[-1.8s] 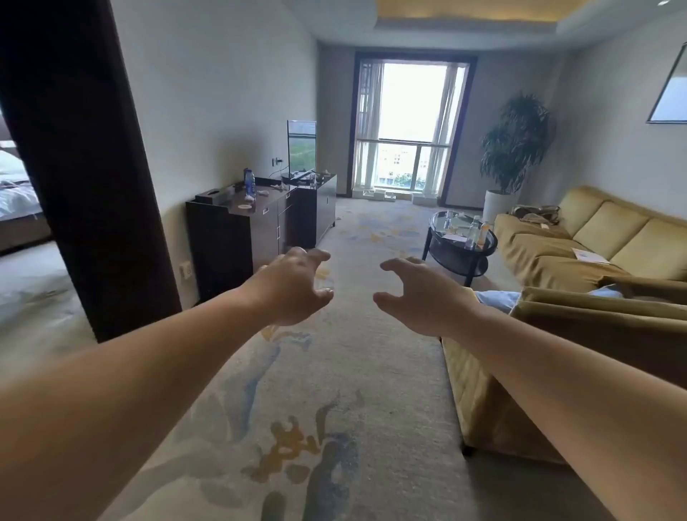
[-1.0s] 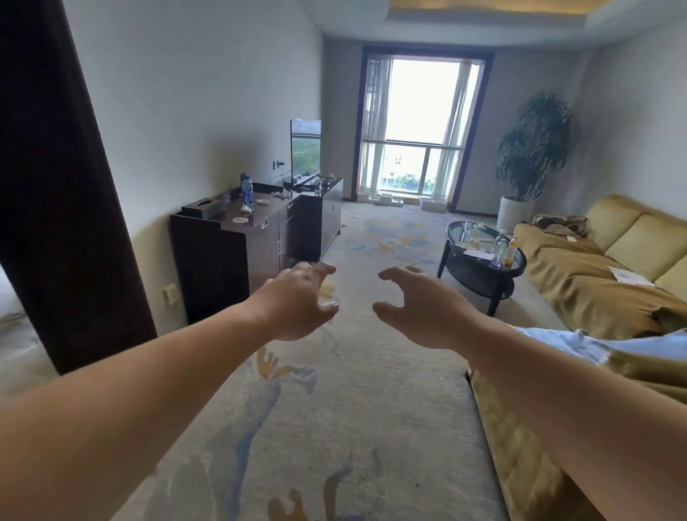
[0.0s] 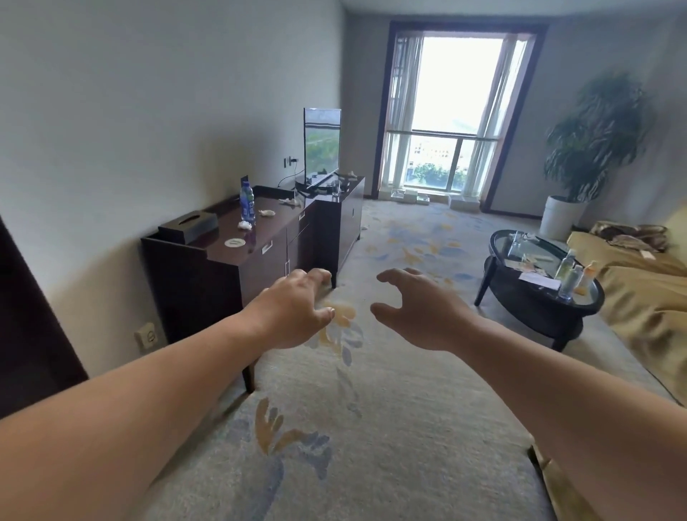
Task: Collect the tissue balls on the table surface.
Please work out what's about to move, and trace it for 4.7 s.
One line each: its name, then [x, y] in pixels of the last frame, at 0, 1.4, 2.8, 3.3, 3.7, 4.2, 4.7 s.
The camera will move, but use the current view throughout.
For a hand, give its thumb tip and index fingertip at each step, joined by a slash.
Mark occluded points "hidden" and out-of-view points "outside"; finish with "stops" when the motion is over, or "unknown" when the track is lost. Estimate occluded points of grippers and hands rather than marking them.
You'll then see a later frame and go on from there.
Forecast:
left hand: [335, 304]/[331, 269] [330, 201]/[327, 189] [287, 174]/[281, 169] [271, 177]/[264, 173] [260, 187]/[252, 186] [253, 210]/[245, 211] [252, 223]/[240, 220]
right hand: [371, 299]/[375, 265] [341, 199]/[342, 189] [295, 172]/[292, 168] [276, 175]/[271, 172] [269, 183]/[261, 182] [265, 199]/[258, 198] [265, 202]/[259, 202]

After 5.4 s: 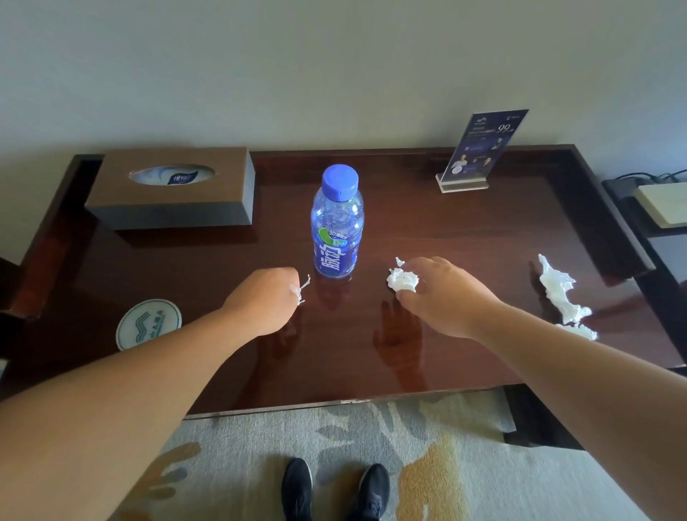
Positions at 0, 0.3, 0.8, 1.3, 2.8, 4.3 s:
crumpled white tissue ball: [298, 292] [305, 277] [305, 286] [306, 288] [334, 314] [407, 353]
crumpled white tissue ball: [401, 279] [401, 279] [401, 279] [401, 279] [393, 291] hidden
left hand: [282, 285]/[287, 294] [306, 274]/[297, 286] [303, 291]/[296, 282] [299, 297]/[295, 294] [339, 309]/[347, 302] [416, 347]/[406, 334]
right hand: [398, 285]/[400, 260] [406, 275]/[408, 250] [420, 291]/[418, 266] [412, 293]/[411, 268] [411, 296]/[388, 284] [536, 308]/[525, 315]

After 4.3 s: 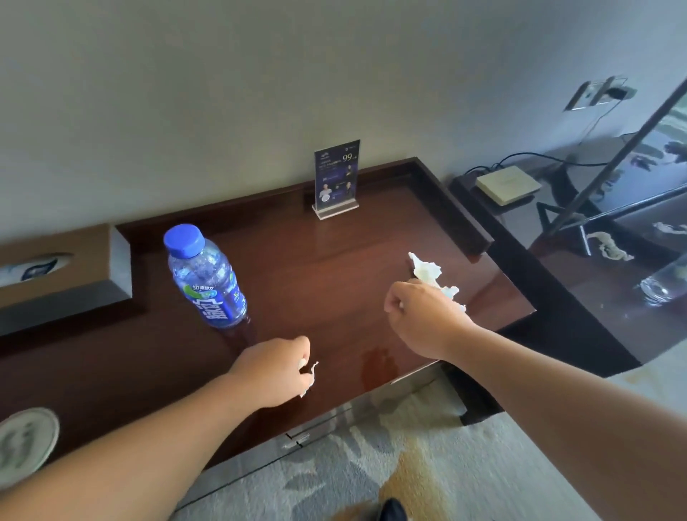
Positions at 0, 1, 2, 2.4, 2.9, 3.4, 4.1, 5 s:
crumpled white tissue ball: [308, 377] [359, 332] [398, 301] [386, 305] [407, 293] [407, 273] [369, 292] [386, 260]
small white tissue scrap: [462, 307] [462, 307] [462, 307] [445, 310] [467, 287] [471, 258] hidden hidden
long crumpled white tissue: [428, 274] [428, 274] [428, 274] [428, 274] [428, 274] [428, 274] [418, 274] [436, 250]
left hand: [314, 368]/[303, 359] [352, 336]/[353, 333] [408, 288]/[404, 299] [394, 297]/[394, 306] [414, 283]/[414, 295] [415, 261]/[415, 272] [376, 281]/[376, 290] [405, 244]/[394, 264]
right hand: [394, 302]/[388, 310] [443, 300]/[426, 292] [474, 300]/[471, 295] [441, 308]/[459, 302] [472, 288]/[469, 283] [464, 261]/[465, 251] [426, 293]/[425, 268] [421, 239]/[432, 245]

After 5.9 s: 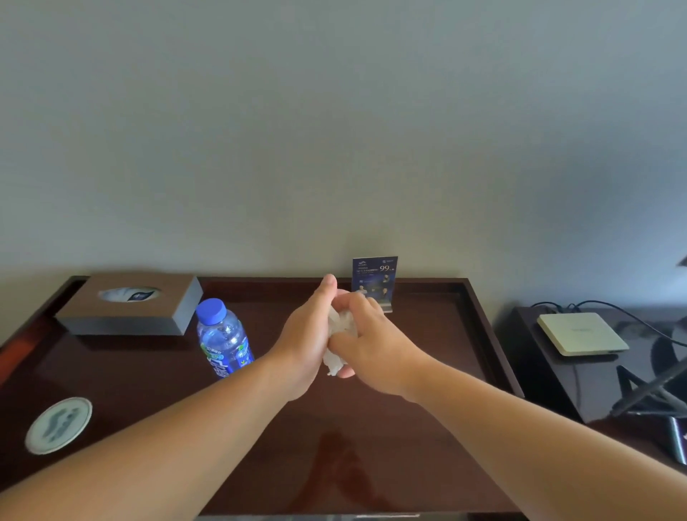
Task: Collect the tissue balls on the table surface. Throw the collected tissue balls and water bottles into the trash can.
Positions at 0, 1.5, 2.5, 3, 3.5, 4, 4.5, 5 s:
plastic drink bottle with blue cap: [223, 341] [223, 341] [223, 341] [223, 341] [223, 341] [290, 321] [414, 330] [533, 417]
long crumpled white tissue: [338, 335] [333, 319] [309, 331] [302, 331] [305, 335] [373, 327] [514, 341] outside
left hand: [333, 276]/[363, 305] [262, 284]/[287, 284] [233, 348]/[191, 312] [244, 355]/[216, 319] [248, 358]/[225, 331] [311, 337]/[285, 293] [444, 358]/[418, 294] [569, 473]/[551, 369]
right hand: [330, 336]/[322, 299] [332, 327]/[322, 317] [293, 330]/[301, 332] [288, 329]/[290, 331] [291, 335]/[293, 336] [355, 326]/[360, 328] [485, 333]/[496, 339] [653, 465]/[670, 478]

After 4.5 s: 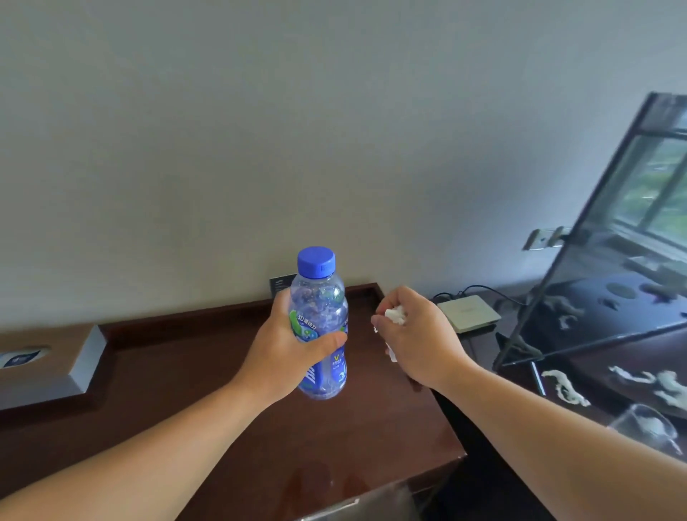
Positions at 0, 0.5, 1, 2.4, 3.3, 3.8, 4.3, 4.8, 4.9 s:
plastic drink bottle with blue cap: [319, 324] [403, 370] outside outside outside outside outside outside outside
long crumpled white tissue: [395, 317] [507, 390] outside hidden outside outside outside outside outside
left hand: [343, 340]/[319, 294] [428, 396]/[414, 328] outside/[622, 457] outside outside outside outside outside outside
right hand: [375, 316]/[382, 319] [480, 377]/[487, 381] outside unknown

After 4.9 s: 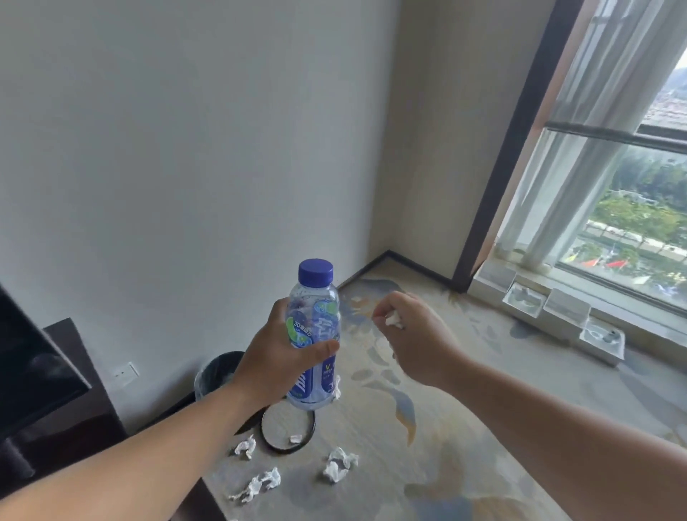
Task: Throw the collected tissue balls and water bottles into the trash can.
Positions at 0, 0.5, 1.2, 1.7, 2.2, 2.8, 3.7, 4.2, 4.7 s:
plastic drink bottle with blue cap: [313, 334] [284, 262] [250, 259] [227, 286] [217, 345] [217, 383] [231, 383] stops
long crumpled white tissue: [393, 320] [335, 233] [294, 235] [262, 256] [248, 319] [237, 367] [254, 371] [254, 371] hidden
left hand: [335, 344]/[311, 304] [302, 249]/[278, 234] [273, 239]/[246, 233] [246, 268]/[220, 260] [233, 333]/[212, 328] [232, 376]/[213, 376] [235, 407]/[215, 414] [261, 426]/[243, 434] [272, 460]/[256, 466]
right hand: [378, 318]/[375, 324] [325, 237]/[324, 238] [293, 227]/[280, 225] [268, 253]/[248, 250] [252, 317]/[241, 312] [241, 364]/[228, 359] [263, 365]/[254, 359] [281, 390]/[271, 386] [298, 423]/[289, 419]

